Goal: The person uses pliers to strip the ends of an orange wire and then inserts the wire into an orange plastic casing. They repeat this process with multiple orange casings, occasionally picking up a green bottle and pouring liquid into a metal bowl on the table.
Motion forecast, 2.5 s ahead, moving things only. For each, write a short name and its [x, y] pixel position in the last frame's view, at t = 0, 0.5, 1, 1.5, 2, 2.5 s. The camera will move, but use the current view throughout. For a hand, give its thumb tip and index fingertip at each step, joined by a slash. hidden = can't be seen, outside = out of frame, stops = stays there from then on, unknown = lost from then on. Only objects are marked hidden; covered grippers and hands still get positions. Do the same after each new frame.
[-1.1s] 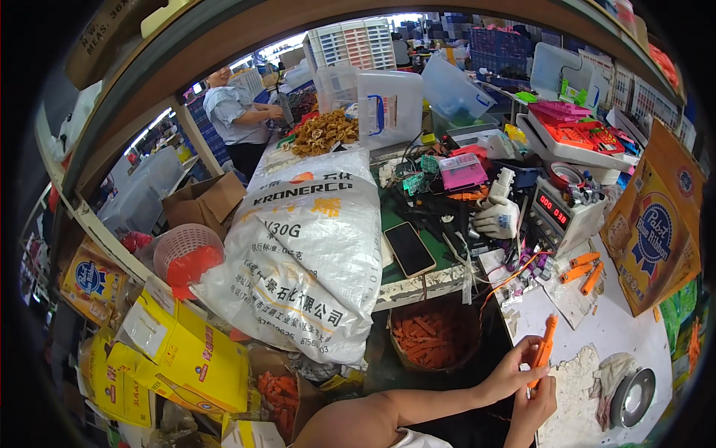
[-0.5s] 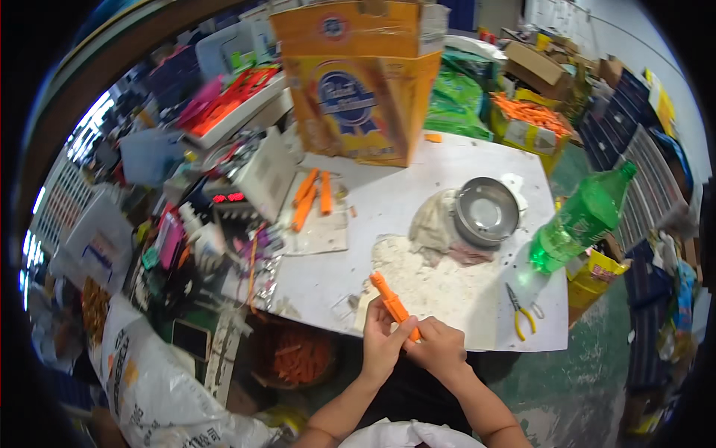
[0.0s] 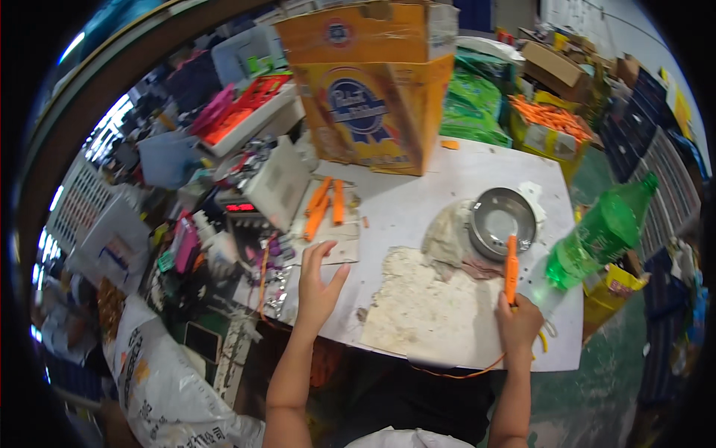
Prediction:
orange plastic casing: [511, 270] [500, 270] [501, 265] [271, 392] hidden hidden
orange plastic casing: [338, 202] [339, 242] [341, 290] [340, 332] [378, 309] [512, 263]
thin orange wire: [459, 375] [455, 374] [454, 373] [261, 326] [257, 311] [460, 372]
left hand: [346, 268]/[333, 242] [337, 199]/[335, 189] [332, 295]/[343, 277] [350, 364]/[329, 319] [391, 327]/[372, 294] [332, 226]/[323, 211]
right hand: [503, 295]/[510, 304] [491, 295]/[498, 305] [492, 288]/[498, 296] [371, 351]/[374, 347] [384, 344]/[400, 338] [501, 294]/[508, 302]

